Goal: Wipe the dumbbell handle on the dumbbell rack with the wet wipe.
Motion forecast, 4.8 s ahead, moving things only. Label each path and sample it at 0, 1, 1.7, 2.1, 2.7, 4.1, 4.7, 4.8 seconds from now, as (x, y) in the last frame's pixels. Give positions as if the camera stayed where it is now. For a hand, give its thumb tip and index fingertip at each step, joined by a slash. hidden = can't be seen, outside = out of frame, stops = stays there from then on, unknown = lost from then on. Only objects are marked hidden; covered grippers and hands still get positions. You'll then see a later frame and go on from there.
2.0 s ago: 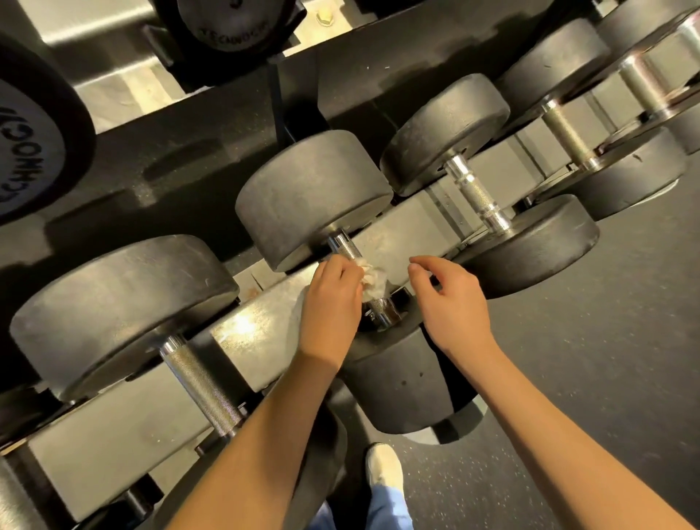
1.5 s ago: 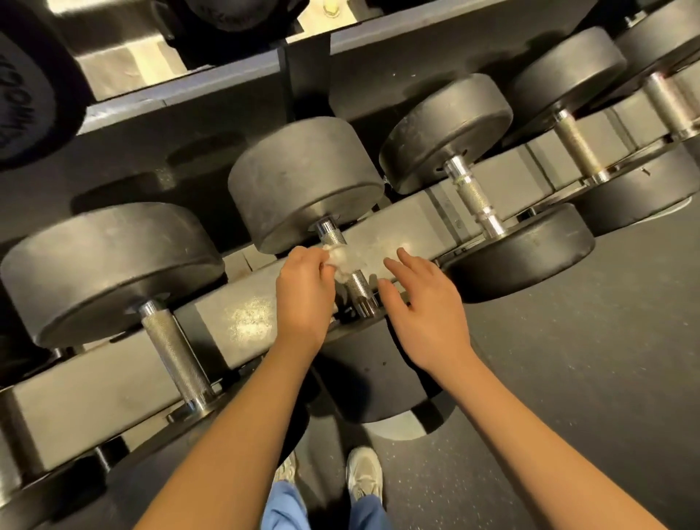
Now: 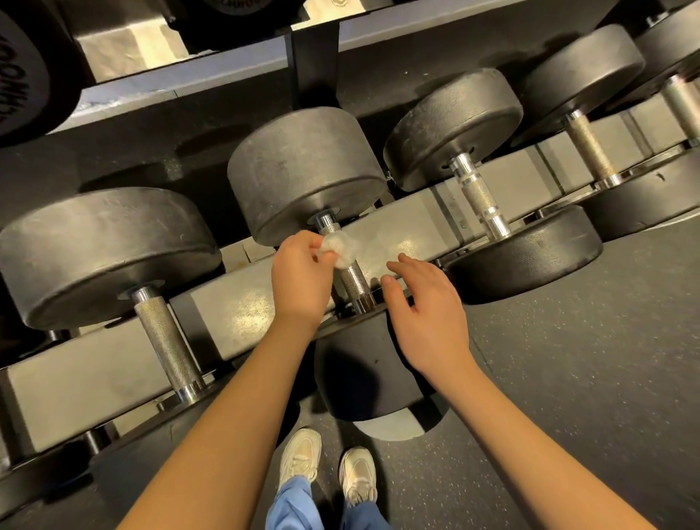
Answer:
crumpled white wet wipe: (339, 249) (364, 288) (372, 284) (433, 244) (481, 196) (495, 205) (502, 230) (497, 213)
left hand: (328, 250)/(328, 248) (349, 278)/(355, 272) (356, 277)/(359, 274) (420, 234)/(419, 232) (460, 186)/(463, 185) (466, 205)/(482, 197) (478, 227)/(493, 222) (474, 216)/(489, 207)
right hand: (387, 276)/(385, 259) (394, 270)/(386, 261) (427, 274)/(426, 253) (526, 224)/(541, 206) (540, 182)/(553, 169) (573, 178)/(563, 191) (575, 181)/(549, 204) (575, 181)/(549, 202)

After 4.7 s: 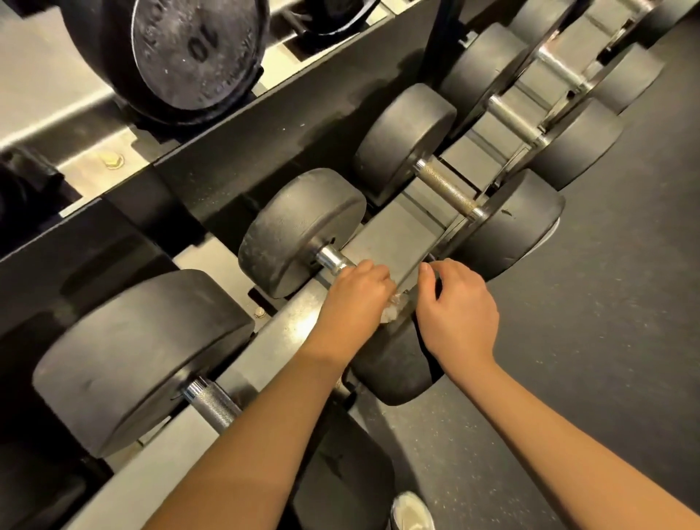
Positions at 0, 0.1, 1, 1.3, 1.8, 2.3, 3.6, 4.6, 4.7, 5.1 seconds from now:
crumpled white wet wipe: (393, 307) (382, 291) (376, 296) (353, 269) (365, 289) (355, 274) (384, 301) (249, 222) (207, 187) outside
left hand: (370, 311)/(381, 304) (363, 300)/(372, 290) (358, 305)/(364, 293) (336, 270)/(338, 267) (356, 293)/(358, 295) (339, 278)/(347, 280) (363, 311)/(369, 298) (226, 227)/(234, 226) (181, 196)/(187, 193) outside
right hand: (426, 263)/(422, 275) (427, 263)/(421, 272) (405, 284)/(403, 254) (404, 284)/(401, 258) (402, 284)/(401, 263) (403, 282)/(400, 265) (406, 281)/(403, 268) (362, 198)/(360, 170) (331, 147)/(331, 120) outside

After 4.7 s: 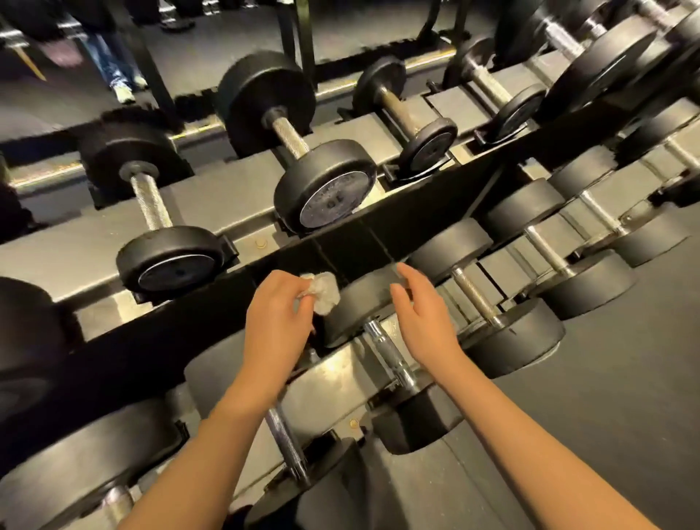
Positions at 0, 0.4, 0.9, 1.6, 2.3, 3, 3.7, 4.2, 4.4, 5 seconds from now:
crumpled white wet wipe: (322, 292) (280, 176) (290, 139) (296, 135) (307, 149) (316, 164) (304, 140) (309, 112) (307, 122) (307, 149)
left hand: (307, 293)/(312, 294) (267, 181)/(268, 182) (273, 132)/(279, 140) (280, 122)/(285, 124) (291, 155)/(302, 152) (303, 170)/(308, 166) (294, 136)/(295, 138) (304, 117)/(307, 115) (261, 85)/(255, 61) (254, 98)/(253, 65)
right hand: (393, 284)/(397, 261) (337, 161)/(348, 142) (311, 167)/(339, 129) (309, 160)/(339, 132) (312, 169)/(337, 135) (312, 158)/(338, 144) (312, 161)/(337, 141) (304, 109)/(297, 111) (308, 111)/(316, 107) (312, 152)/(313, 152)

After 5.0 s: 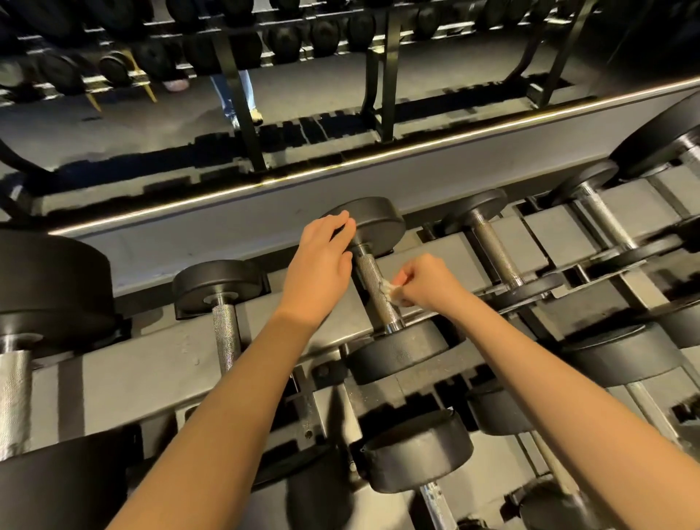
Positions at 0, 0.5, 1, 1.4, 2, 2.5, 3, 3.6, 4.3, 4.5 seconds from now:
crumpled white wet wipe: (388, 290) (389, 307) (386, 279) (440, 291) (542, 264) (502, 254) (502, 257) (500, 247) (488, 236) (499, 260)
left hand: (345, 250)/(350, 215) (344, 245)/(350, 214) (345, 247)/(351, 214) (407, 282)/(400, 251) (494, 303)/(468, 271) (490, 297)/(467, 267) (492, 295)/(469, 262) stops
right hand: (394, 295)/(395, 293) (395, 308)/(393, 305) (391, 283)/(388, 276) (442, 284)/(441, 282) (548, 258)/(544, 260) (510, 247)/(504, 249) (510, 246)/(507, 254) (504, 235)/(498, 237) (493, 226)/(484, 221) (506, 258)/(495, 248)

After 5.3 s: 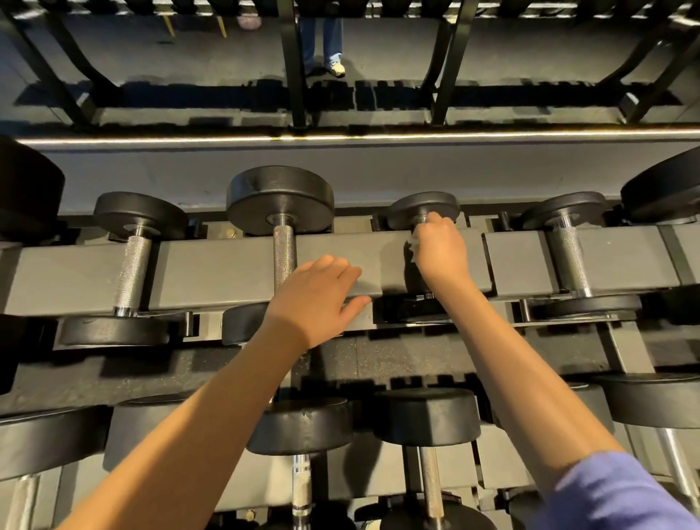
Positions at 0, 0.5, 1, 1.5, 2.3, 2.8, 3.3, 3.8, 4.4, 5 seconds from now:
crumpled white wet wipe: (415, 243) (415, 242) (420, 239) (426, 234) (435, 282) (457, 356) (462, 464) (434, 449) (429, 449) (432, 462)
left hand: (368, 291)/(362, 264) (370, 289)/(362, 261) (369, 288)/(360, 264) (370, 289)/(358, 269) (369, 296)/(350, 285) (374, 314)/(367, 305) (421, 419)/(448, 393) (412, 423)/(437, 402) stops
right hand: (426, 243)/(423, 230) (427, 237)/(426, 228) (427, 233)/(431, 232) (430, 229)/(428, 235) (440, 279)/(443, 279) (457, 355)/(463, 341) (462, 461)/(464, 451) (439, 451)/(438, 454) (436, 447)/(435, 448) (439, 460)/(438, 459)

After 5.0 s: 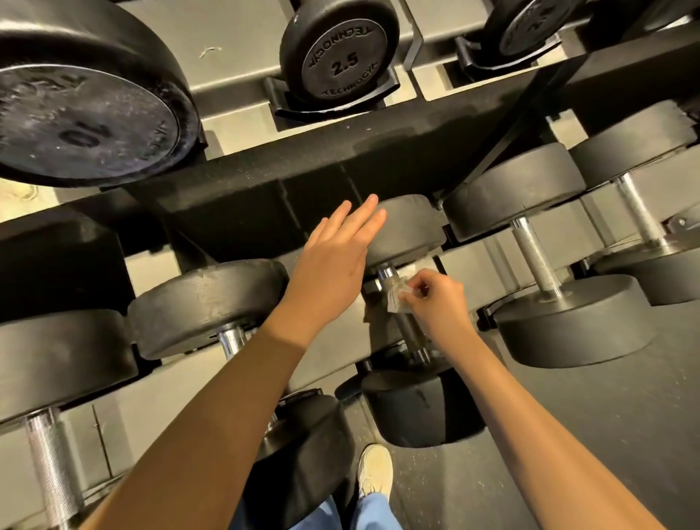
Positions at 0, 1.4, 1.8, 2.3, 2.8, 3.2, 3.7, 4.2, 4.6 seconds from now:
crumpled white wet wipe: (398, 295) (377, 283) (395, 327) (407, 314) (395, 278) (415, 344) (494, 278) (542, 237) (531, 253)
left hand: (355, 247)/(378, 205) (354, 254)/(369, 212) (355, 254)/(368, 211) (357, 253)/(370, 211) (364, 246)/(375, 203) (379, 245)/(379, 200) (452, 234)/(446, 204) (484, 243)/(483, 206) (483, 239)/(482, 203)
right hand: (405, 290)/(404, 289) (380, 277)/(388, 282) (415, 318)/(410, 320) (423, 307)/(417, 310) (392, 278)/(404, 282) (428, 335)/(424, 329) (494, 278)/(498, 278) (547, 238)/(551, 240) (543, 253)/(541, 252)

